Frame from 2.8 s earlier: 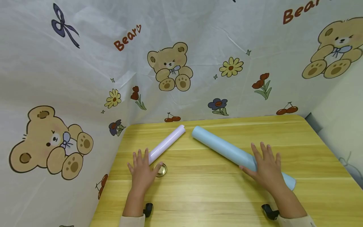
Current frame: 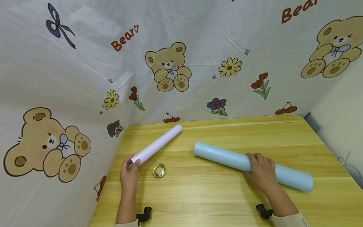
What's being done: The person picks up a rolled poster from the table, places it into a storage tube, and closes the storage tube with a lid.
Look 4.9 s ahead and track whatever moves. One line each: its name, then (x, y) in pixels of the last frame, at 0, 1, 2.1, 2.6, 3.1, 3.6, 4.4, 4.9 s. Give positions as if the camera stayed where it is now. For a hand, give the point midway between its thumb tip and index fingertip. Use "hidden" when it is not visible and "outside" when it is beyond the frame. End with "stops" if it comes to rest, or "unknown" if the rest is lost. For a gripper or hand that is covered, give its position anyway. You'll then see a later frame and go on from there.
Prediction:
rolled lilac poster: (156, 146) (157, 146) (161, 150) (162, 153) (163, 154) stops
light blue storage tube: (251, 165) (255, 165) (259, 161) (258, 161) (258, 161) (258, 161) (258, 163) (257, 165)
left hand: (138, 158) (131, 158) (131, 160) (132, 161) (133, 161) (132, 159) (130, 157) (129, 156)
right hand: (249, 165) (252, 164) (257, 162) (257, 162) (258, 163) (254, 162) (256, 165) (255, 167)

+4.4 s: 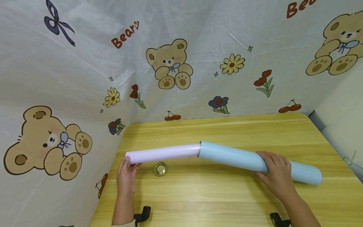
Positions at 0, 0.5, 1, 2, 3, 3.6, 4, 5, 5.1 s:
light blue storage tube: (260, 163) (259, 164) (258, 165) (256, 166) (255, 166) (254, 166) (253, 166) stops
left hand: (131, 155) (130, 154) (129, 154) (132, 154) (135, 154) (136, 154) (137, 154) (141, 155) (141, 155)
right hand: (259, 164) (257, 166) (256, 167) (254, 168) (253, 168) (251, 168) (251, 168) stops

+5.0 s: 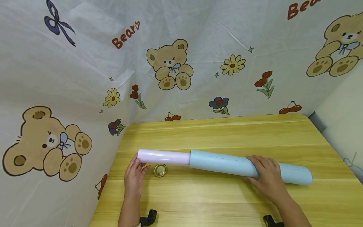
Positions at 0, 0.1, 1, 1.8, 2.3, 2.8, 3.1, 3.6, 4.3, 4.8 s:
left hand: (141, 155) (141, 155) (143, 156) (145, 156) (145, 157) (146, 156) (147, 156) (148, 157) stops

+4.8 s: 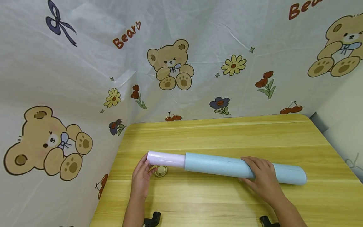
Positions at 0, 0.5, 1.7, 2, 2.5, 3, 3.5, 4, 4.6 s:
light blue storage tube: (246, 168) (245, 169) hidden hidden (241, 170) (240, 170) (239, 170) stops
left hand: (150, 157) (152, 157) (157, 159) (157, 159) (159, 160) (160, 161) (162, 161) (165, 162) (166, 162)

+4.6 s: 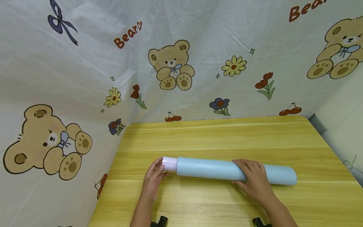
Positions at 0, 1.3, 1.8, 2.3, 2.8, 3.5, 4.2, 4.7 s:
left hand: (166, 162) (173, 164) (176, 166) (178, 167) (178, 167) (172, 165) (167, 172) (167, 172)

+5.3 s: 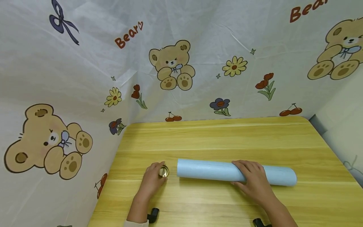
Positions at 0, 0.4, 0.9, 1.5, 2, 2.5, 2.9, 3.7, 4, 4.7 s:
light blue storage tube: (237, 172) (236, 172) (236, 172) (235, 171) (234, 171) (234, 171) (233, 171) (229, 175) stops
round gold lid: (163, 172) (163, 171) (165, 168) (170, 166) (173, 167) (173, 166) (173, 166) hidden hidden hidden
left hand: (167, 171) (167, 171) (170, 167) (172, 164) (175, 164) (175, 164) (175, 163) (180, 164) stops

